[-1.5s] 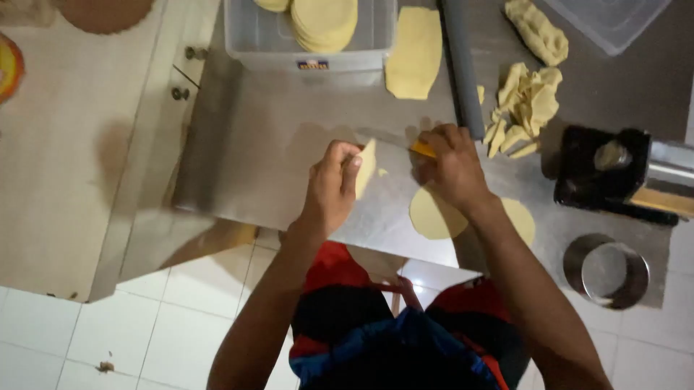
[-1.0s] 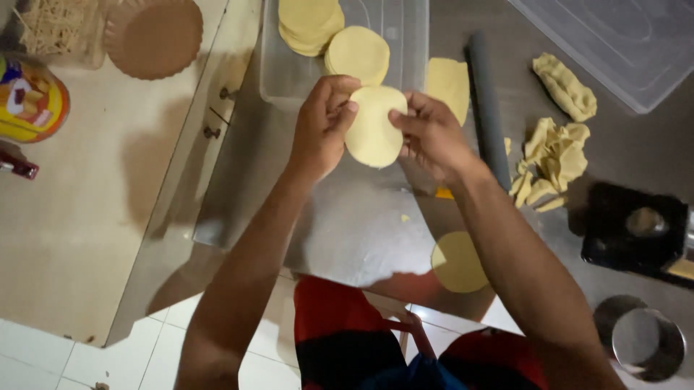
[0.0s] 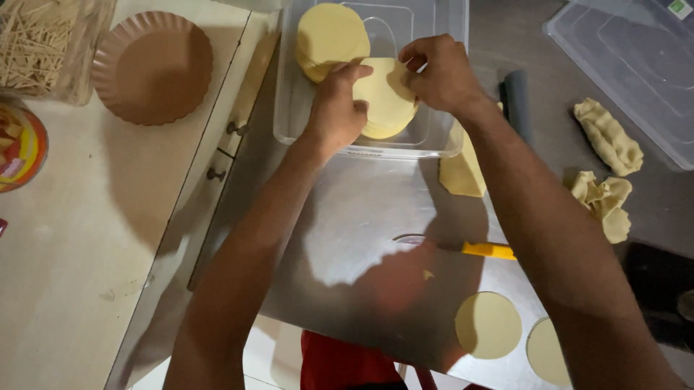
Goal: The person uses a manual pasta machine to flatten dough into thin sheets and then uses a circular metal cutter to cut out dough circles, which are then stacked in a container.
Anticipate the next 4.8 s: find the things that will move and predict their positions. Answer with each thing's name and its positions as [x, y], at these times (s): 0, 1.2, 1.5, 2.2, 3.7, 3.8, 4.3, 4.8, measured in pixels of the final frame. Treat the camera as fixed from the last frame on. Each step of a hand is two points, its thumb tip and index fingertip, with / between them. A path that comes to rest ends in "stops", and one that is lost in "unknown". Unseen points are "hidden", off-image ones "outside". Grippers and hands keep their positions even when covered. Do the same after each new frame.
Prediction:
round dough disc: [384, 93] [436, 140] [436, 140] [436, 140] [436, 140] [436, 140] hidden hidden
round dough disc: [488, 325] [488, 325] [488, 325] [494, 324] [481, 297] [451, 252] [385, 91] [387, 89]
yellow-handled knife: [459, 247] [467, 246] [513, 309] outside hidden hidden [479, 267] [479, 267]
left hand: [363, 104]/[370, 67] [437, 121]/[405, 83] unknown
right hand: [413, 75]/[401, 64] [481, 267]/[489, 244] [541, 359]/[541, 321] outside [557, 303]/[495, 257] [490, 257]/[474, 236] [412, 79]/[400, 78] [408, 71]/[399, 63]

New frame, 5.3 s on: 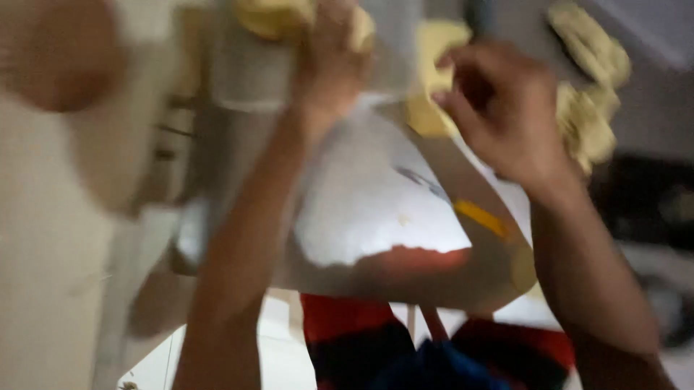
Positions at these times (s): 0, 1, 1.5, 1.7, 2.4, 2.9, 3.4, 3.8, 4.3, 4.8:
round dough disc: [524, 266] [524, 266] [537, 262] [540, 261] [573, 269] [406, 148] [336, 31] [331, 27] [328, 29] [326, 28]
yellow-handled knife: [455, 205] [600, 363] [608, 360] [611, 360] [555, 265] [546, 260] [538, 256] stops
left hand: [357, 49]/[350, 36] [549, 307]/[566, 291] [561, 316]/[569, 296] [572, 312]/[573, 293] [607, 292]/[594, 277] [387, 135]/[382, 116] [305, 46]/[303, 3] [300, 42]/outside [314, 41]/outside [392, 79]/[359, 35]
right hand: [438, 88]/[441, 73] outside/[615, 370] outside/[623, 364] outside/[628, 364] [568, 304]/[583, 277] [451, 150]/[438, 126] [360, 2]/outside outside outside [399, 122]/[446, 84]

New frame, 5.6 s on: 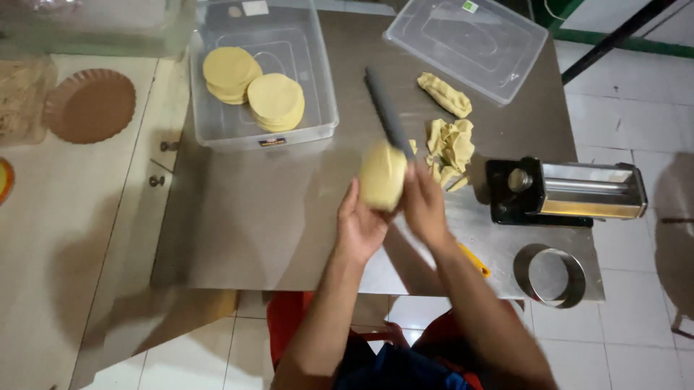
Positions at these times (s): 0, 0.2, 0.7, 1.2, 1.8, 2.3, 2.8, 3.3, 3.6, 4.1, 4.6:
oblong dough sheet: [383, 177] [343, 217] [319, 230] stops
gray pipe rolling pin: [390, 117] [390, 117] [394, 125] [331, 258] [320, 280] [321, 244] [327, 275] [324, 231] [319, 259] [307, 224] [299, 201]
left hand: [355, 182]/[374, 183] [342, 210]/[315, 188] [353, 253]/[333, 221] [326, 279]/[287, 245] [313, 283]/[296, 252] [309, 241]/[282, 206] [308, 290]/[301, 271] [305, 228]/[278, 207] [310, 274]/[283, 246] [282, 227]/[260, 210] [261, 189]/[251, 189]
right hand: [408, 173]/[398, 175] [389, 237]/[382, 237] [401, 154]/[413, 135] [386, 284]/[369, 263] [349, 286]/[350, 248] [338, 223]/[340, 190] [372, 275]/[368, 251] [351, 201]/[350, 180] [358, 252]/[350, 220] [336, 194]/[332, 172] [328, 148]/[331, 148]

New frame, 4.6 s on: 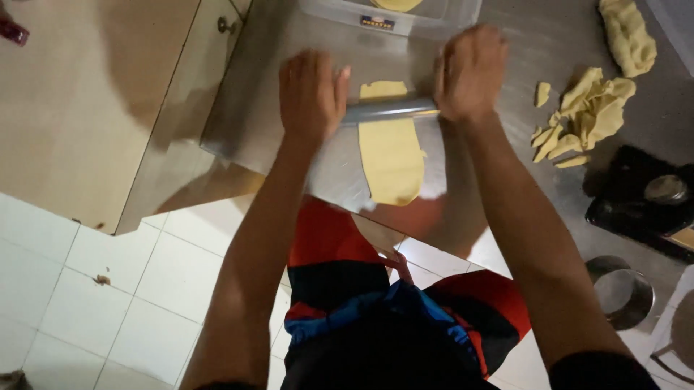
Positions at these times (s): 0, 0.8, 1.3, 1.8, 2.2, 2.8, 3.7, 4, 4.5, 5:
gray pipe rolling pin: [387, 110] [382, 91] [387, 123] [386, 153] [388, 175] [387, 169] [397, 183] [389, 185] [392, 178] [393, 147]
left hand: [346, 76]/[333, 72] [343, 64]/[331, 38] [350, 104]/[329, 62] [348, 132]/[335, 98] [352, 165]/[339, 130] [345, 150]/[330, 119] [368, 169]/[343, 140] [364, 179]/[352, 147] [368, 184]/[351, 152] [368, 160]/[358, 121]
right hand: [451, 51]/[454, 53] [426, 52]/[433, 56] [425, 104]/[428, 83] [430, 140]/[430, 113] [434, 176]/[433, 140] [423, 147]/[431, 110] [436, 155]/[448, 112] [444, 173]/[453, 134] [444, 172]/[446, 140] [444, 146]/[445, 111]

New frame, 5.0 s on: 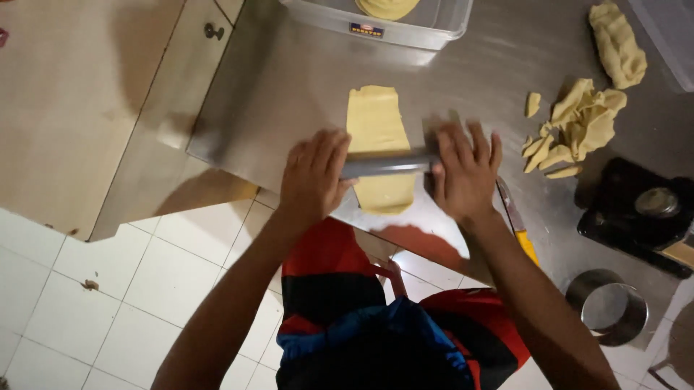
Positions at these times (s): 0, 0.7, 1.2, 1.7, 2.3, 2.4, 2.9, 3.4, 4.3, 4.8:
oblong dough sheet: [380, 147] [380, 147] [380, 147] [377, 147] [401, 102] [381, 119] [371, 151] stops
gray pipe rolling pin: [384, 164] [372, 104] [376, 170] [558, 275] [529, 267] [518, 263] [378, 232] [375, 169] [379, 172] [377, 106]
left hand: [359, 176]/[348, 137] [339, 70]/[324, 41] [336, 133]/[335, 126] [376, 100]/[365, 81] [392, 154]/[399, 147] [381, 190]/[388, 183] [346, 225]/[332, 191] [338, 137]/[322, 104] [345, 186]/[337, 155] [327, 81]/[322, 67]
right hand: [435, 163]/[437, 128] [437, 78]/[458, 60] [428, 192]/[428, 163] [511, 317]/[522, 309] [494, 313]/[502, 301] [488, 314]/[496, 294] [424, 254]/[428, 232] [419, 140]/[435, 105] [430, 166]/[442, 131] [454, 80]/[462, 69]

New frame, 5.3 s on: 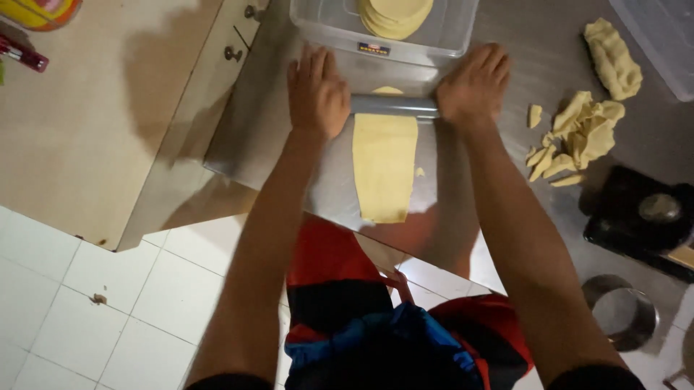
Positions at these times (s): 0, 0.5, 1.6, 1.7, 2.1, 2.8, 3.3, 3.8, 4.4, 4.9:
yellow-handled knife: [526, 235] [526, 235] [526, 235] [526, 235] [526, 235] [525, 222] [433, 239] [426, 222] [473, 246] [497, 267]
oblong dough sheet: [385, 156] [385, 156] [385, 156] [385, 156] [385, 156] [380, 156] [384, 158] [385, 158] [399, 192] [429, 212]
gray pipe rolling pin: [390, 106] [391, 149] [381, 217] [384, 223] [464, 180] [493, 128] stops
left hand: [339, 85]/[335, 64] [356, 128]/[334, 87] [345, 216]/[337, 188] [347, 231]/[340, 202] [320, 206]/[298, 182] [376, 103]/[371, 88] [379, 101]/[383, 96] [383, 103]/[384, 93] [392, 145]/[401, 140] [402, 172]/[423, 161]
right hand: [456, 80]/[481, 52] [434, 134]/[441, 105] [427, 219]/[428, 186] [427, 245]/[430, 215] [484, 258]/[491, 238] [521, 234]/[543, 212] [448, 267]/[433, 245] [461, 238]/[437, 229] [433, 252]/[443, 247] [448, 276]/[479, 293]

